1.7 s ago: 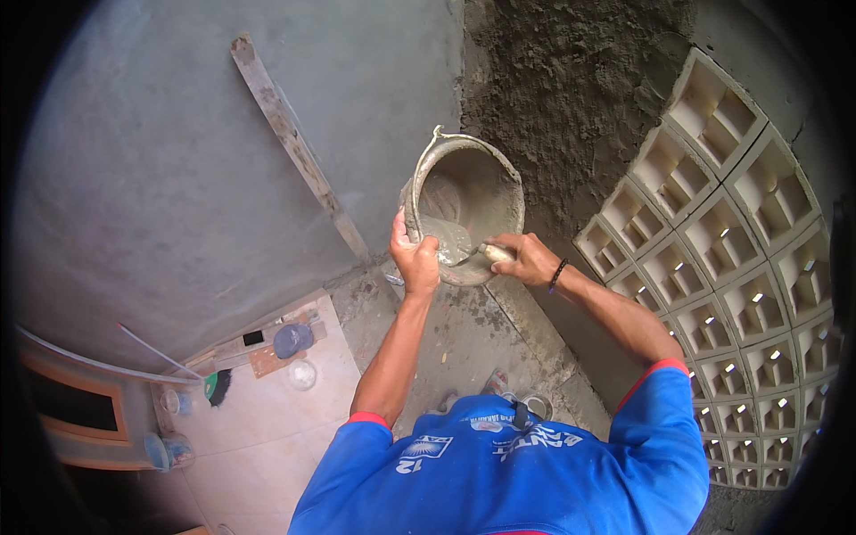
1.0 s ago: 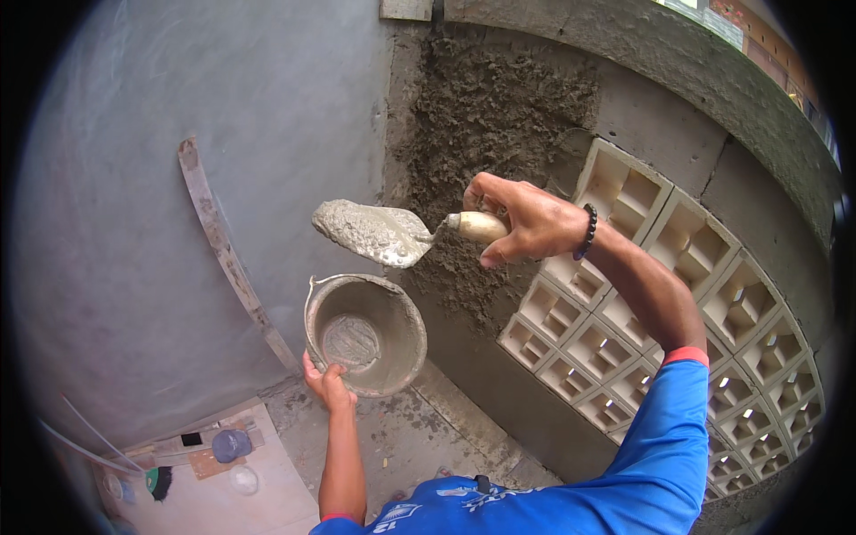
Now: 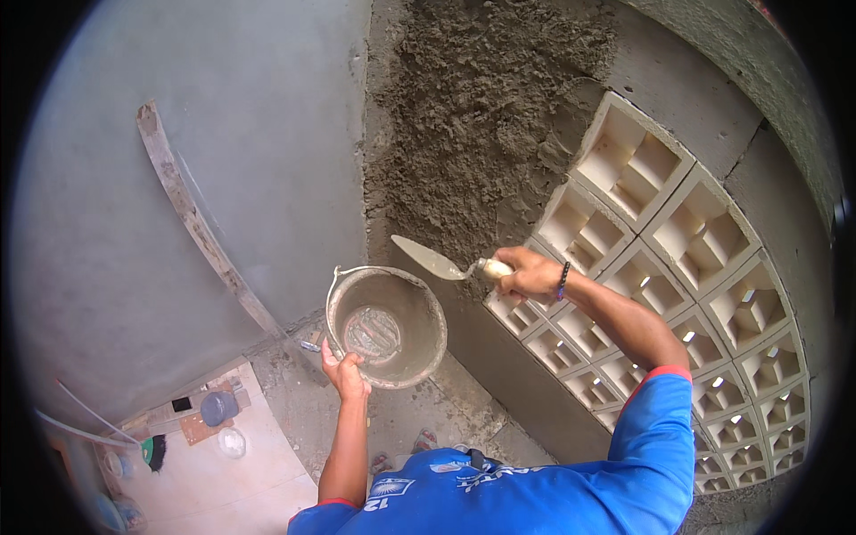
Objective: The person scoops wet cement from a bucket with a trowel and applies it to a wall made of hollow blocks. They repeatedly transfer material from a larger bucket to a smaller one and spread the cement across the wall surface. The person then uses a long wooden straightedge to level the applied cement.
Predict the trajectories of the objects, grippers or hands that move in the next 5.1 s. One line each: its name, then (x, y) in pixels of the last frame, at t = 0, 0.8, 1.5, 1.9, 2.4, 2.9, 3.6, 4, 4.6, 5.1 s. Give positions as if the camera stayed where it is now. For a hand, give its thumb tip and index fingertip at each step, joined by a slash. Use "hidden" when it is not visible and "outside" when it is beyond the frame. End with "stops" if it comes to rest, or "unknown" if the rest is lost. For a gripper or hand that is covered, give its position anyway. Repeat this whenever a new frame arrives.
large cement-coated bucket: (385, 326) (357, 345) (337, 353) (329, 347) (318, 339) (289, 331) (304, 339) (316, 331) (294, 350) (339, 376)
pointed trowel with wooden handle: (452, 263) (387, 363) (373, 368) (355, 358) (344, 348) (323, 336) (345, 335) (338, 363) (387, 292) (502, 111)
left hand: (357, 358)/(333, 330) (316, 360)/(308, 315) (309, 368)/(295, 325) (307, 370)/(291, 331) (297, 370)/(271, 326) (268, 364)/(237, 314) (279, 366)/(259, 316) (297, 340)/(278, 310) (272, 360)/(251, 343) (318, 393)/(297, 382)
right hand: (495, 286)/(496, 278) (432, 371)/(409, 357) (424, 379)/(400, 364) (401, 378)/(386, 356) (386, 378)/(371, 356) (366, 364)/(361, 343) (393, 354)/(376, 327) (371, 389)/(362, 364) (462, 333)/(459, 281) (537, 125)/(536, 121)

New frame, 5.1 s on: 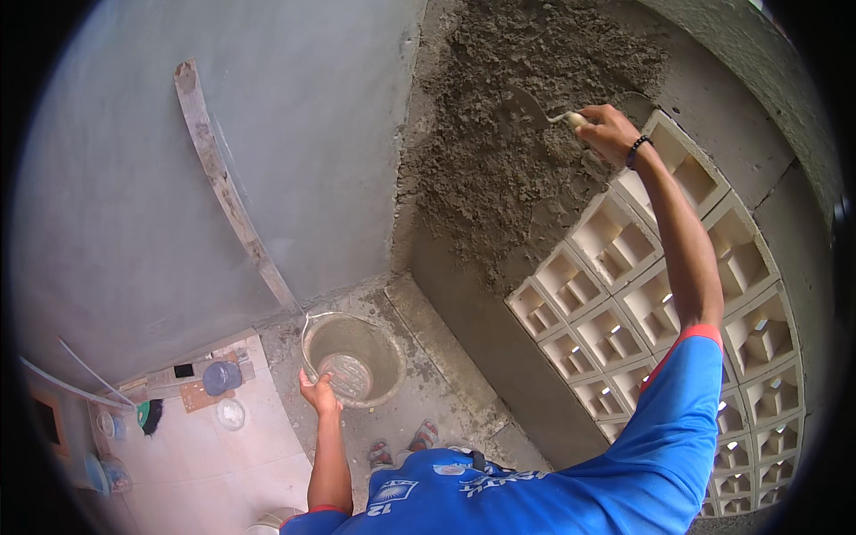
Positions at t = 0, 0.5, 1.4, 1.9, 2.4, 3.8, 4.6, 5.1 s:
large cement-coated bucket: (353, 361) (402, 355) (414, 403) (418, 414) (427, 419) stops
pointed trowel with wooden handle: (546, 112) (516, 294) (446, 447) (432, 498) (465, 480) hidden (463, 467) (463, 467)
long wooden straightedge: (225, 194) (225, 194) (225, 194) (225, 194) (225, 194) (268, 196) (630, 388) (558, 435)
left hand: (328, 377)/(307, 363) (383, 383)/(353, 379) (389, 408)/(376, 394) (396, 418)/(394, 403) (399, 426)/(390, 420) (277, 245)/(297, 198) (665, 416)/(700, 326) (482, 376)/(464, 371)
right hand: (578, 130)/(577, 126) (544, 316)/(541, 300) (434, 483)/(446, 478) (411, 526)/(428, 522) (464, 496)/(469, 496) (406, 353)/(410, 332) (535, 378)/(570, 361) (641, 485)/(666, 463)

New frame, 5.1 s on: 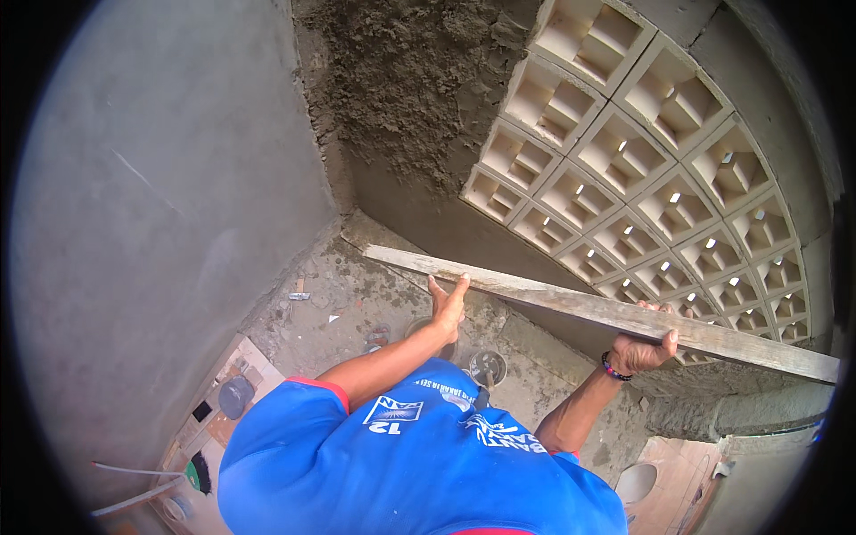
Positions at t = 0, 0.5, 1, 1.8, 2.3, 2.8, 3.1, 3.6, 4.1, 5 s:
long wooden straightedge: (568, 302) (517, 293) (492, 264) (504, 250) (500, 234) (497, 223) (492, 207) (494, 188) (489, 219) (481, 247)
left hand: (469, 271)/(450, 274) (415, 239)/(413, 252) (412, 233)/(413, 247) (433, 230)/(434, 239) (422, 207)/(419, 223) (414, 188)/(410, 203) (411, 173)/(406, 188) (417, 150)/(407, 167) (425, 168)/(412, 189) (422, 206)/(412, 220)
right hand: (668, 334)/(683, 307) (635, 333)/(631, 325) (589, 283)/(587, 288) (600, 269)/(597, 274) (601, 258)/(597, 263) (604, 251)/(598, 256) (608, 246)/(603, 252) (621, 240)/(614, 246) (615, 279)/(608, 282) (598, 294)/(594, 298)

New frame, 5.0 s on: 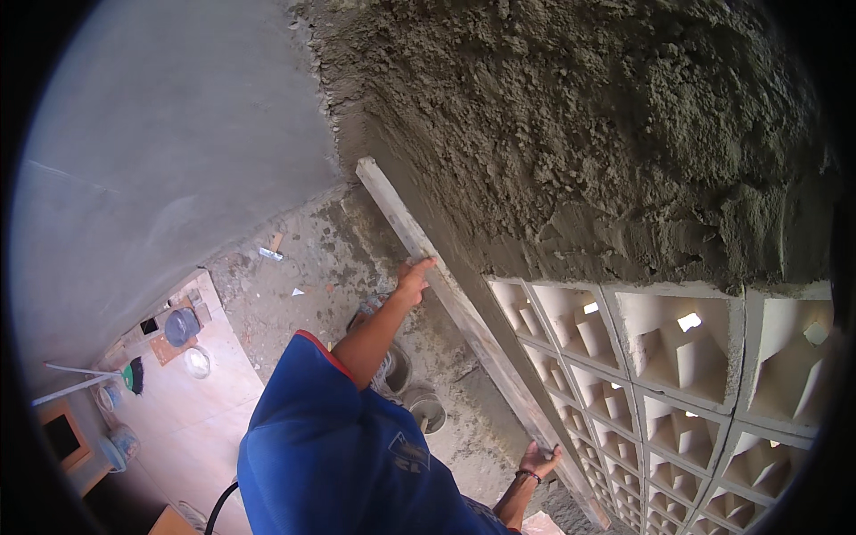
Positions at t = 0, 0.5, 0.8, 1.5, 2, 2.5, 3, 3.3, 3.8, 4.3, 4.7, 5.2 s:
long wooden straightedge: (479, 337) (496, 318) (499, 313) (497, 313) (495, 299) (496, 304) (495, 309) (497, 307) (505, 293) (513, 293) (529, 283) (508, 303)
left hand: (435, 257)/(418, 258) (432, 232)/(427, 237) (432, 229)/(428, 236) (432, 227)/(421, 233) (429, 205)/(415, 210) (425, 202)/(411, 208) (428, 214)/(416, 218) (429, 213)/(414, 217) (441, 196)/(421, 203) (456, 191)/(431, 194) (483, 175)/(449, 176) (459, 204)/(428, 199)
right hand: (562, 447)/(557, 441) (582, 421)/(576, 417) (582, 414)/(576, 411) (577, 417)/(572, 413) (580, 412)/(573, 408) (577, 414)/(572, 410) (573, 412)/(569, 409) (573, 414)/(568, 411) (586, 419)/(578, 415) (597, 426)/(590, 421) (606, 429)/(598, 422) (592, 440)/(582, 432)

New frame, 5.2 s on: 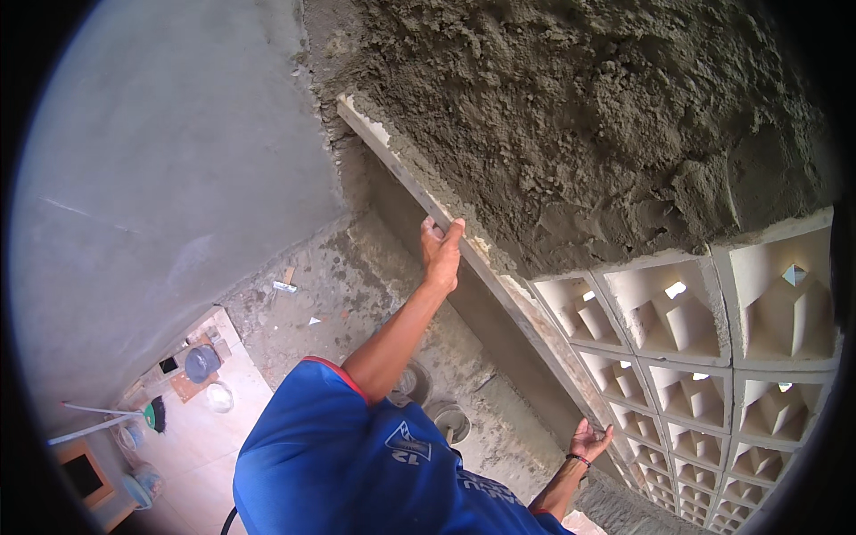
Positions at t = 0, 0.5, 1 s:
long wooden straightedge: (515, 305) (475, 335) (483, 329)
left hand: (460, 219)/(432, 218) (427, 262)/(396, 265) (424, 259)/(411, 262)
right hand: (611, 426)/(601, 420) (571, 419)/(563, 416) (572, 416)/(568, 412)

